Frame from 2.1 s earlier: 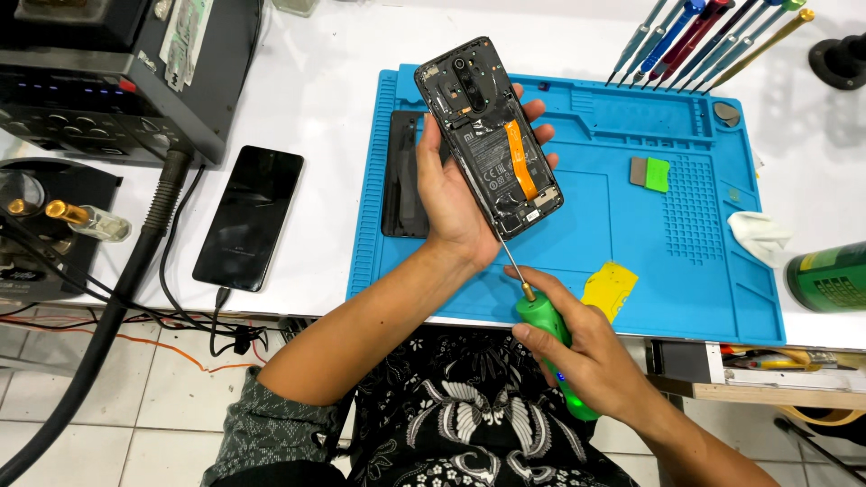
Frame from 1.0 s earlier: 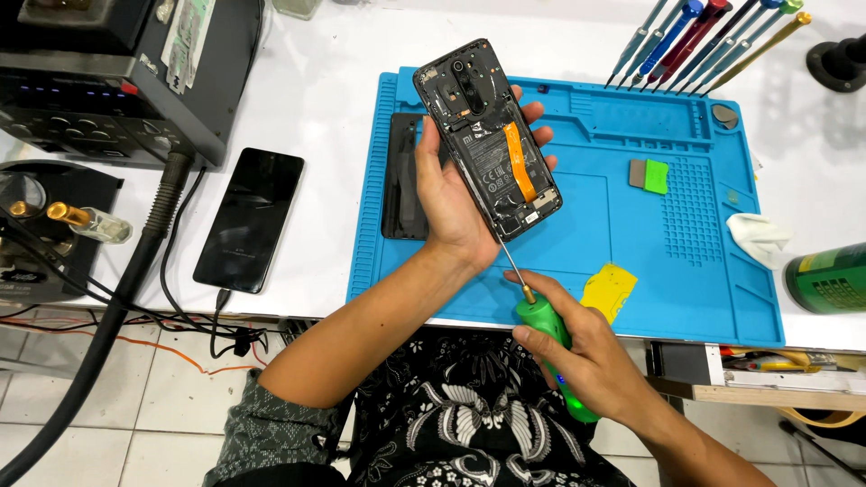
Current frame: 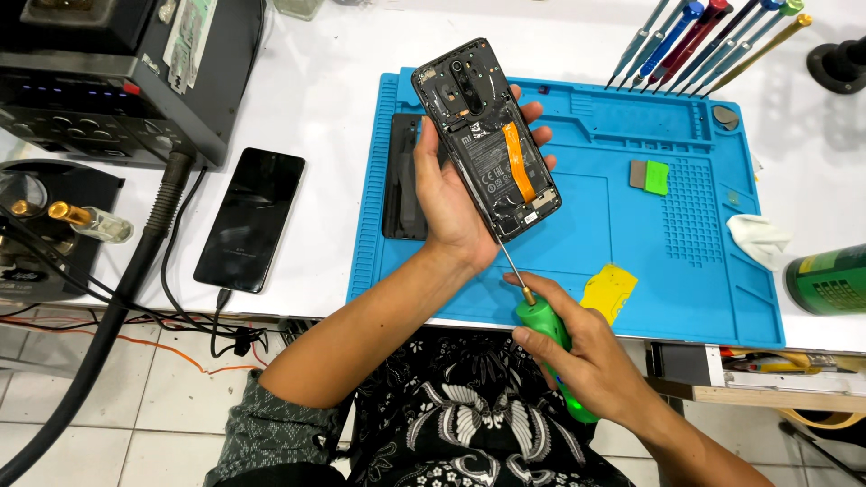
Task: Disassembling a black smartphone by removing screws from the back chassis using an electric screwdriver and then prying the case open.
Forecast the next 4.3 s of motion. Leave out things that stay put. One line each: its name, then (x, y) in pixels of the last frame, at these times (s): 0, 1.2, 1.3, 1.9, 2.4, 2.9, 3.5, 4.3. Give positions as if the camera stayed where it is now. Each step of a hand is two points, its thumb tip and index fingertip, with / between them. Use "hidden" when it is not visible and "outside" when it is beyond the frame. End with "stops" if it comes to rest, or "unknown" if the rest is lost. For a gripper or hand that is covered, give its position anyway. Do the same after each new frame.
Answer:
right hand: (515, 331)/(501, 280) (511, 332)/(499, 281) (511, 334)/(502, 285) (512, 342)/(504, 295) (510, 341)/(505, 296) (512, 341)/(507, 303) (518, 333)/(510, 312) (517, 331)/(512, 313)

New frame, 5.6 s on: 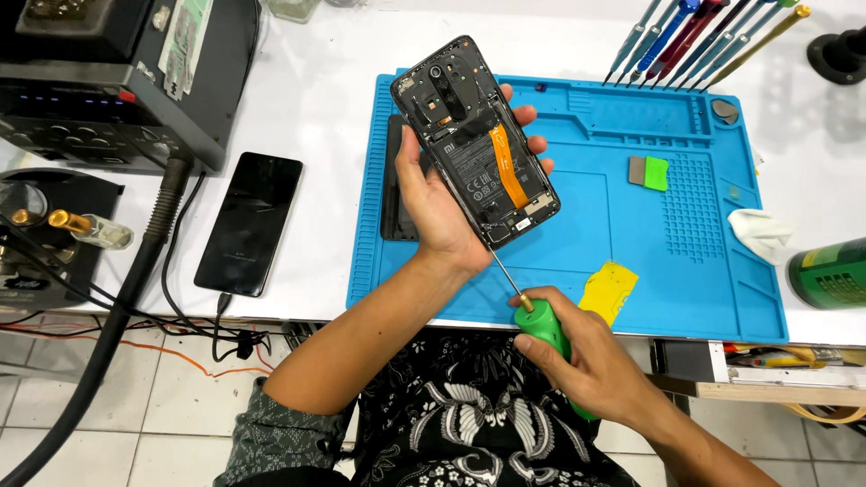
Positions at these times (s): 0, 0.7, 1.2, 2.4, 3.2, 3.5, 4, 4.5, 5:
black smartphone with exposed internals: (475, 142) (474, 148) (457, 140) (454, 142) (459, 149) (460, 150) (463, 153) (469, 157) (473, 160)
green electric screwdriver: (549, 344) (604, 335) (598, 333) (594, 329) (597, 325) (597, 325) (596, 322) (596, 313) (598, 308)
left hand: (407, 126)/(505, 91) (502, 150)/(500, 129) (491, 146)/(484, 114) (490, 150)/(485, 118) (496, 159)/(489, 124) (496, 160)/(489, 125) (500, 162)/(494, 128) (505, 169)/(503, 134) (510, 174)/(506, 137)
right hand: (516, 339)/(508, 314) (570, 345)/(570, 275) (563, 339)/(563, 268) (561, 338)/(556, 272) (562, 335)/(558, 270) (562, 335)/(558, 270) (560, 330)/(557, 269) (557, 321)/(556, 260) (560, 316)/(558, 256)

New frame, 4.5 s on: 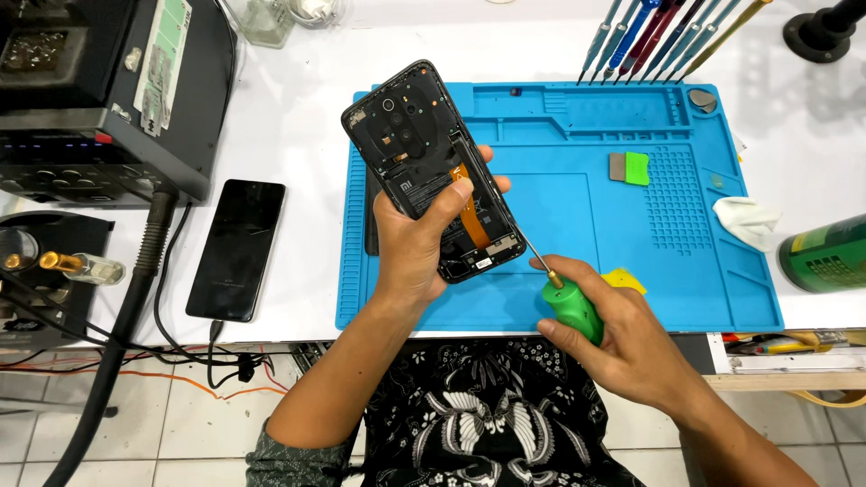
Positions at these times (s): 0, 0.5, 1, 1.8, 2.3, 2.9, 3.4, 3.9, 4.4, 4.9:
black smartphone with exposed internals: (434, 172) (440, 174) (442, 176) (452, 181) (455, 184) (462, 189) stops
green electric screwdriver: (578, 315) (579, 310) (579, 310) (580, 301) (586, 313) (591, 302) (597, 300) (595, 316) (599, 312) (602, 307)
left hand: (470, 181)/(467, 146) (475, 185)/(472, 148) (477, 187)/(475, 151) (488, 196)/(490, 164) (491, 201)/(498, 172) (496, 209)/(505, 180) (498, 209)/(507, 180) (495, 208)/(506, 179) (497, 210)/(507, 177) (500, 213)/(508, 182)
right hand: (540, 326)/(535, 265) (543, 321)/(536, 260) (545, 323)/(538, 259) (544, 315)/(538, 252) (551, 326)/(544, 257) (556, 314)/(548, 247) (562, 315)/(555, 245) (560, 329)/(550, 260) (563, 326)/(556, 254) (566, 322)/(557, 251)

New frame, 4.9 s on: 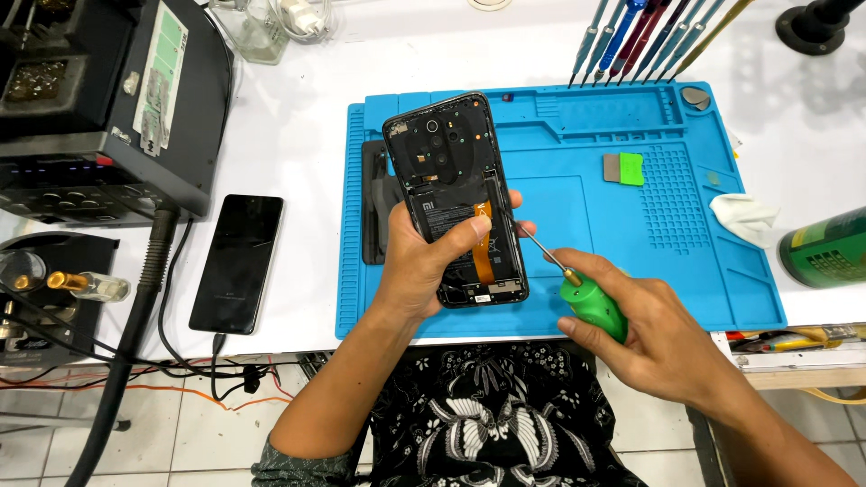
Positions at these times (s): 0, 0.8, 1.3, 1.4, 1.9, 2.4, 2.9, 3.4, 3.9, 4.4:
black smartphone with exposed internals: (456, 199) (458, 202) (460, 203) (459, 203) (460, 203) (465, 205) (467, 208) (470, 211) (475, 214) (480, 218)
green electric screwdriver: (597, 310) (598, 300) (597, 292) (597, 291) (595, 282) (598, 270) (600, 262) (603, 253) (607, 243) (612, 238)
left hand: (489, 220)/(497, 188) (490, 224)/(501, 192) (492, 223)/(502, 190) (491, 223)/(502, 190) (493, 223)/(503, 190) (496, 226)/(507, 189) (498, 227)/(508, 191) (502, 230)/(511, 192) (507, 235)/(518, 202) (510, 237)/(520, 204)
right hand: (561, 326)/(551, 255) (564, 314)/(551, 245) (563, 307)/(552, 237) (562, 305)/(551, 236) (562, 298)/(551, 228) (565, 286)/(557, 217) (566, 279)/(558, 208) (567, 270)/(563, 199) (572, 258)/(569, 184) (576, 255)/(574, 182)

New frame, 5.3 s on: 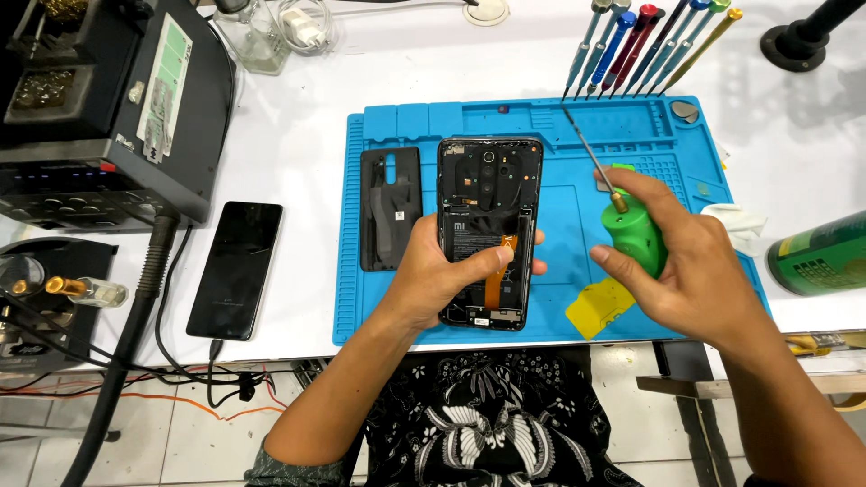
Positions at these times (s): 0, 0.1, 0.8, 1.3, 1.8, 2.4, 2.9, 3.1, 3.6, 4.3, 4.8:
black smartphone with exposed internals: (489, 233) (494, 236) (499, 240) (428, 227) (396, 200) (377, 184) (377, 187) (377, 187) (381, 189) (392, 196) (395, 199)
green electric screwdriver: (636, 241) (647, 244) (634, 244) (559, 305) (538, 323) (518, 328) stops
left hand: (512, 248)/(524, 218) (517, 251)/(528, 219) (360, 181)/(498, 194) (448, 216)/(438, 169) (419, 181)/(390, 147) (399, 168)/(375, 126) (398, 170)/(373, 129) (397, 169)/(371, 131) (402, 172)/(376, 134) (414, 182)/(392, 142) (420, 184)/(398, 144)
right hand: (596, 254)/(602, 178) (592, 250)/(618, 174) (592, 223)/(613, 201) (525, 283)/(538, 258) (500, 316)/(505, 236) (479, 318)/(487, 237) (478, 318)/(485, 238) (479, 316)/(485, 239) stops

